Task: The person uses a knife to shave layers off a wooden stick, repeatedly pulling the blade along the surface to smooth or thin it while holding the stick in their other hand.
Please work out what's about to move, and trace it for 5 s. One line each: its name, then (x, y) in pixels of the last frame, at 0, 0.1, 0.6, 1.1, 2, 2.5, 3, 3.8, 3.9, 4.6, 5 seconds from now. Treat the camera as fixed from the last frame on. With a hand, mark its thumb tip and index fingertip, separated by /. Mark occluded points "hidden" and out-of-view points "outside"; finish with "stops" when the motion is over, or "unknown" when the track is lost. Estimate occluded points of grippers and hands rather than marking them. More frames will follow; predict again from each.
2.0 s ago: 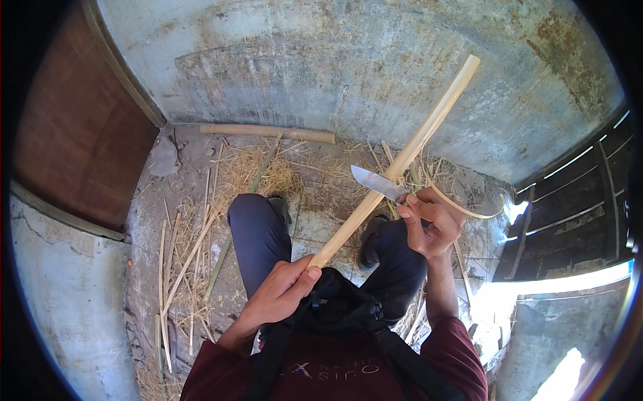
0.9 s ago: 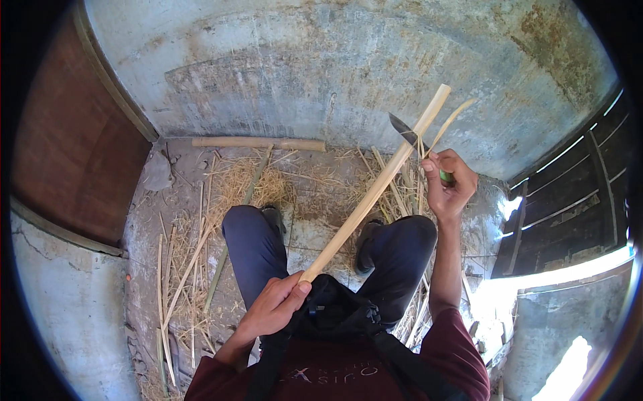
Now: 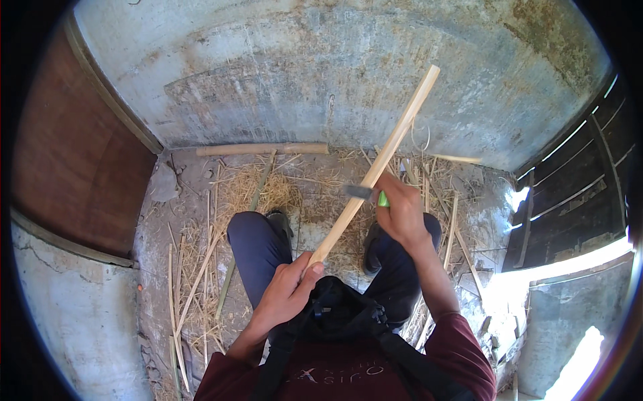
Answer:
flat pale bamboo stick: (373, 176) (375, 173) (378, 163) (382, 163) (387, 159) (387, 153) (384, 169) (383, 158) (382, 157) (374, 164) (369, 167)
knife with green handle: (370, 194) (358, 212) (350, 231) (351, 232) (351, 230) (355, 221) (375, 189) (360, 211) (360, 211) (374, 184) (384, 165)
left hand: (320, 265)/(314, 273) (323, 261)/(317, 270) (328, 250)/(330, 263) (337, 254)/(332, 254) (336, 256)/(335, 240) (334, 256)/(330, 254) (329, 265)/(327, 268) (328, 263)/(323, 265) (329, 263)/(323, 265) (321, 267)/(318, 272) (317, 270)/(313, 273)
right hand: (382, 200)/(376, 188) (371, 214)/(365, 201) (360, 233)/(356, 221) (361, 231)/(357, 218) (358, 227)/(357, 212) (361, 213)/(361, 202) (381, 191)/(380, 180) (365, 206)/(362, 197) (365, 204)/(363, 195) (385, 185)/(382, 172) (394, 169)/(394, 158)

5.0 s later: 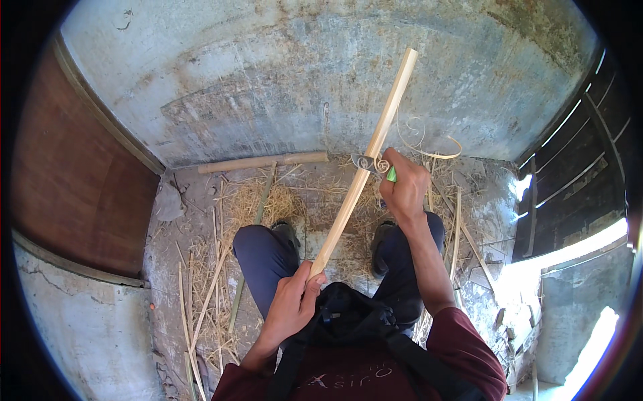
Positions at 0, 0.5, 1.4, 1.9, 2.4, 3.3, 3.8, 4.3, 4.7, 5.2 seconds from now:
flat pale bamboo stick: (365, 171) (367, 180) (308, 178) (356, 176) (366, 190) (372, 190) (362, 186) (367, 184) stops
knife with green handle: (380, 168) (403, 135) (449, 119) (413, 144) (417, 142) (411, 167) (382, 199) (353, 220) (358, 212) (362, 211)
left hand: (321, 277)/(317, 280) (321, 282)/(317, 285) (286, 273)/(290, 280) (315, 268)/(314, 280) (322, 276)/(320, 275) (340, 245)/(345, 242) (336, 243)/(340, 251) (340, 239)/(345, 248) (340, 244)/(341, 254) (342, 246)/(340, 255)
right hand: (390, 171)/(388, 161) (409, 141)/(408, 127) (447, 126)/(442, 126) (398, 148)/(378, 133) (401, 133)/(386, 139) (390, 162)/(371, 164) (387, 197)/(383, 192) (358, 214)/(356, 205) (365, 210)/(360, 196) (366, 206)/(363, 199)

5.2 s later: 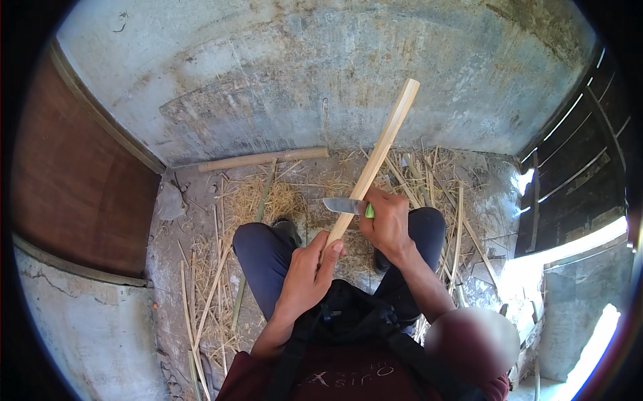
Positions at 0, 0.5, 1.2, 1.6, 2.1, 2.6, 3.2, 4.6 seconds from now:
flat pale bamboo stick: (365, 181) (369, 185) (358, 196) (353, 195) (309, 208) (341, 200) (356, 200) (351, 205)
knife with green handle: (360, 208) (372, 193) (377, 171) (372, 168) (454, 144) (387, 174) (366, 200) (389, 158)
left hand: (339, 244)/(338, 253) (340, 253)/(338, 261) (332, 260)/(326, 266) (327, 255)/(322, 263) (290, 271)/(290, 282) (307, 265)/(307, 281) (319, 267)/(319, 283) (320, 270)/(321, 272)
right hand: (364, 202)/(360, 196) (376, 193)/(372, 182) (383, 173)/(377, 157) (377, 171)/(376, 153) (449, 140)/(445, 142) (387, 178)/(382, 169) (367, 197)/(363, 185) (395, 168)/(391, 153)

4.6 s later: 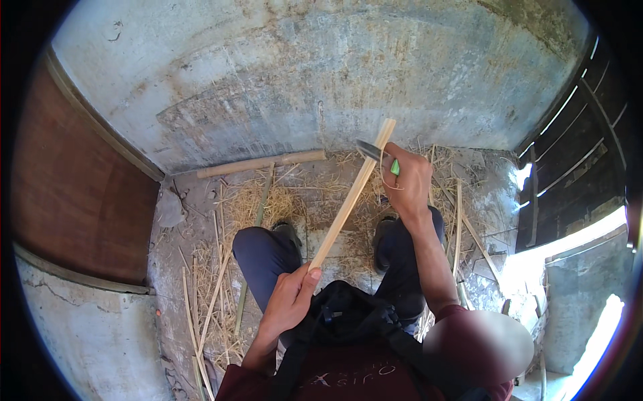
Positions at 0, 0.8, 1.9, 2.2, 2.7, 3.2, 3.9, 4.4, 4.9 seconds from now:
flat pale bamboo stick: (348, 206) (347, 214) (352, 207) (351, 205) (354, 204) (357, 207) (359, 214) (359, 218) (356, 219)
knife with green handle: (384, 158) (414, 131) (376, 194) (356, 222) (367, 214) (377, 205) (399, 170) (402, 174) (408, 162)
left hand: (319, 271)/(320, 273) (311, 274)/(312, 279) (318, 274)/(314, 281) (318, 273)/(316, 279) (321, 271)/(319, 277) (322, 274)/(319, 281) (322, 280)/(321, 285) stops
right hand: (391, 168)/(386, 153) (415, 140)/(413, 133) (377, 209)/(388, 199) (361, 236)/(370, 224) (367, 229)/(379, 222) (374, 217)/(389, 215) (399, 184)/(413, 185) (398, 188)/(410, 189) (406, 173)/(418, 176)

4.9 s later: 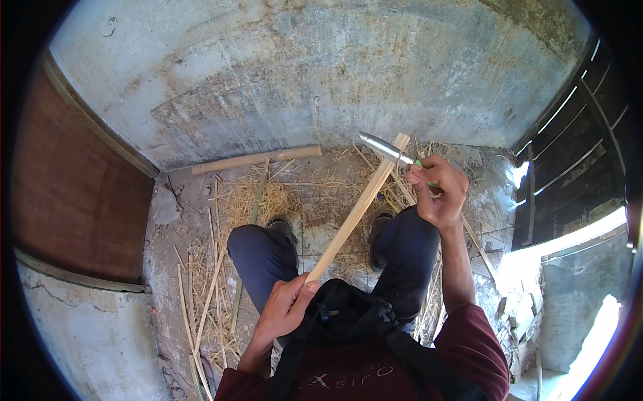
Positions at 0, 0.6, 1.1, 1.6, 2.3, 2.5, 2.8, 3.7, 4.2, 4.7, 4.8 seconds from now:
flat pale bamboo stick: (354, 218) (349, 215) (335, 212) (350, 215) (349, 214) (353, 218) (352, 219) (353, 221) (349, 221) (340, 225) (339, 226)
knife with green handle: (408, 160) (404, 156) (436, 141) (370, 202) (366, 216) (371, 215) (369, 214) (377, 213) (386, 198) (392, 175) (400, 167)
left hand: (316, 284)/(315, 288) (315, 278)/(312, 286) (305, 275)/(304, 288) (317, 281)/(313, 287) (316, 274)/(313, 278) (321, 275)/(315, 278) (320, 277)/(314, 280) (320, 279)/(315, 282) (318, 277)/(312, 280) (314, 273)/(309, 279) (313, 274)/(308, 276)
right hand: (406, 172)/(419, 175) (405, 165)/(417, 171) (437, 147)/(441, 151) (368, 218)/(384, 211) (365, 231)/(381, 226) (368, 231)/(384, 226) (368, 229)/(382, 224) (371, 224)/(388, 221) (379, 208)/(396, 209) (397, 185)/(408, 191) (401, 178)/(413, 186)

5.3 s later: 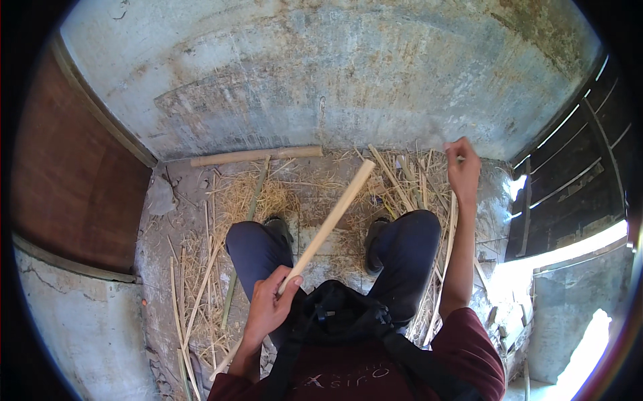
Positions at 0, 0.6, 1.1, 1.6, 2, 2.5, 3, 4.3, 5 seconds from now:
flat pale bamboo stick: (323, 232) (349, 225) (363, 231) (360, 231) (360, 231) (364, 230) (356, 234) (354, 241) (336, 247)
knife with green handle: (449, 146) (435, 165) (433, 174) (429, 177) (427, 182) (429, 201) (382, 228) (380, 236) (403, 212)
left hand: (298, 277)/(294, 281) (314, 271)/(313, 279) (322, 276)/(323, 284) (328, 284)/(321, 275) (340, 267)/(330, 242) (359, 240)/(362, 241) (354, 243)/(356, 242) (352, 254)/(351, 245) (334, 257)/(334, 262)
right hand: (446, 150)/(448, 154) (421, 171)/(409, 159) (413, 183)/(398, 172) (411, 184)/(395, 172) (406, 187)/(392, 176) (410, 217)/(429, 187) (376, 245)/(382, 235) (374, 246)/(380, 241) (399, 221)/(406, 214)

